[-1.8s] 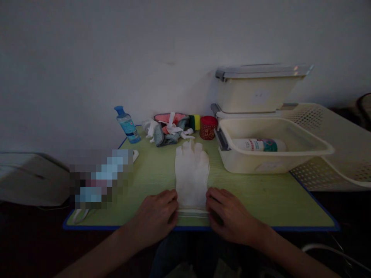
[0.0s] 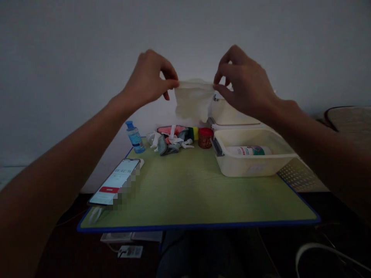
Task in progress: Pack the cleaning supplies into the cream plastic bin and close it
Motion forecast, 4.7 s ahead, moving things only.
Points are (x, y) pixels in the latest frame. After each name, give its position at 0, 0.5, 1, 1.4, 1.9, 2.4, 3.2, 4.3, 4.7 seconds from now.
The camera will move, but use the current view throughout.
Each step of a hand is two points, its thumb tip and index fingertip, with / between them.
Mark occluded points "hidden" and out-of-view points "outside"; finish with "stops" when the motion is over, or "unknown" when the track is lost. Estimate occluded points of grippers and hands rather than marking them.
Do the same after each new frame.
white latex glove: (194, 105) (194, 177) (195, 184) (194, 183) (179, 185) (171, 187) (174, 185) (180, 186) (179, 185)
left hand: (177, 71)/(173, 85) (179, 203)/(183, 206) (178, 220)/(184, 219) (176, 218)/(185, 214) (143, 202)/(155, 204) (135, 200)/(150, 194) (182, 197)/(176, 180) (185, 204)/(184, 179) (177, 196)/(174, 176)
right hand: (215, 85)/(213, 83) (216, 203)/(213, 208) (215, 219)/(211, 223) (216, 222)/(210, 225) (170, 228)/(171, 228) (181, 192)/(178, 193) (176, 160)/(178, 159) (188, 161)/(192, 162) (184, 163)/(183, 159)

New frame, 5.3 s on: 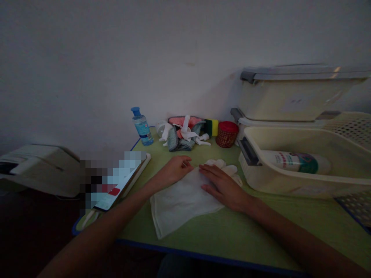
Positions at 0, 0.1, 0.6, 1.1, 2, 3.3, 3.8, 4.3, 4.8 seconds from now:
left hand: (192, 167)/(194, 161) (193, 166)/(196, 162) (192, 173)/(196, 164) (192, 171)/(196, 166) (193, 172)/(197, 170) (202, 174)/(208, 171) (220, 189)/(223, 176) (209, 182)/(215, 174) (219, 202)/(216, 178)
right hand: (201, 186)/(197, 170) (206, 176)/(202, 167) (208, 183)/(205, 173) (211, 193)/(211, 191) (215, 195)/(212, 194) (229, 194)/(229, 195) (228, 193)/(227, 195) (228, 194)/(228, 195) (227, 194)/(231, 196)

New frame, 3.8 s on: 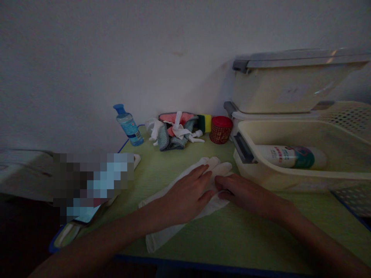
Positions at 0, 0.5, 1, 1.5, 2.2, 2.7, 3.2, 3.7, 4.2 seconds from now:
left hand: (214, 190)/(217, 175) (202, 182)/(208, 174) (214, 203)/(211, 177) (214, 204)/(211, 177) unknown
right hand: (223, 193)/(222, 195) (223, 194)/(223, 195) (222, 193)/(227, 196) (220, 193)/(220, 190) (220, 159)/(212, 156) (221, 158)/(213, 156) (207, 158)/(209, 158) (209, 159)/(208, 159) (210, 153)/(203, 155)

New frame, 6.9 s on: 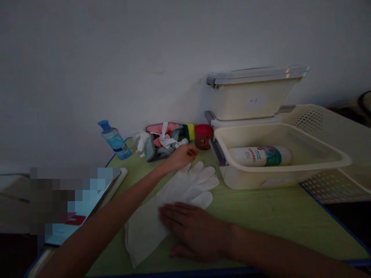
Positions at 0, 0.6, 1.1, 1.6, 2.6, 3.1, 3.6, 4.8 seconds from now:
left hand: (191, 157)/(197, 155) (199, 163)/(203, 163) (199, 162)/(204, 163) (207, 168)/(207, 170) (204, 166)/(209, 167) (207, 166)/(214, 168) (211, 165)/(215, 167) (209, 165)/(214, 169)
right hand: (167, 258)/(159, 218) (168, 254)/(160, 218) (169, 254)/(160, 218) (170, 251)/(160, 219) stops

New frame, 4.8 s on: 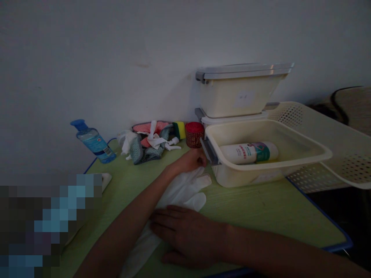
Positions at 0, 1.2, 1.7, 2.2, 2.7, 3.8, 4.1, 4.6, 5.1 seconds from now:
left hand: (202, 163)/(206, 167) (205, 175)/(208, 175) (208, 171)/(210, 173) (207, 170)/(209, 171) (182, 175)/(184, 175) (165, 237)/(166, 201) unknown

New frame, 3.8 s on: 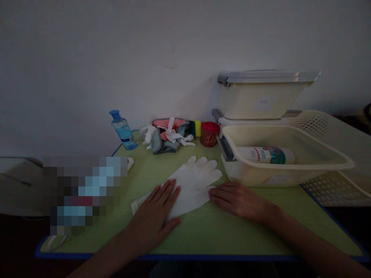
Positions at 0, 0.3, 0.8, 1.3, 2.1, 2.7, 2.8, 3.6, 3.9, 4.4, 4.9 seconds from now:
right hand: (217, 198)/(212, 199) (217, 195)/(213, 197) (223, 198)/(211, 196) (211, 187)/(212, 188) (213, 190)/(214, 190) (217, 189)/(217, 193) (217, 189)/(218, 193) (219, 193)/(219, 192) (220, 192)/(219, 191) (218, 192)/(219, 189) (198, 186)/(201, 179)

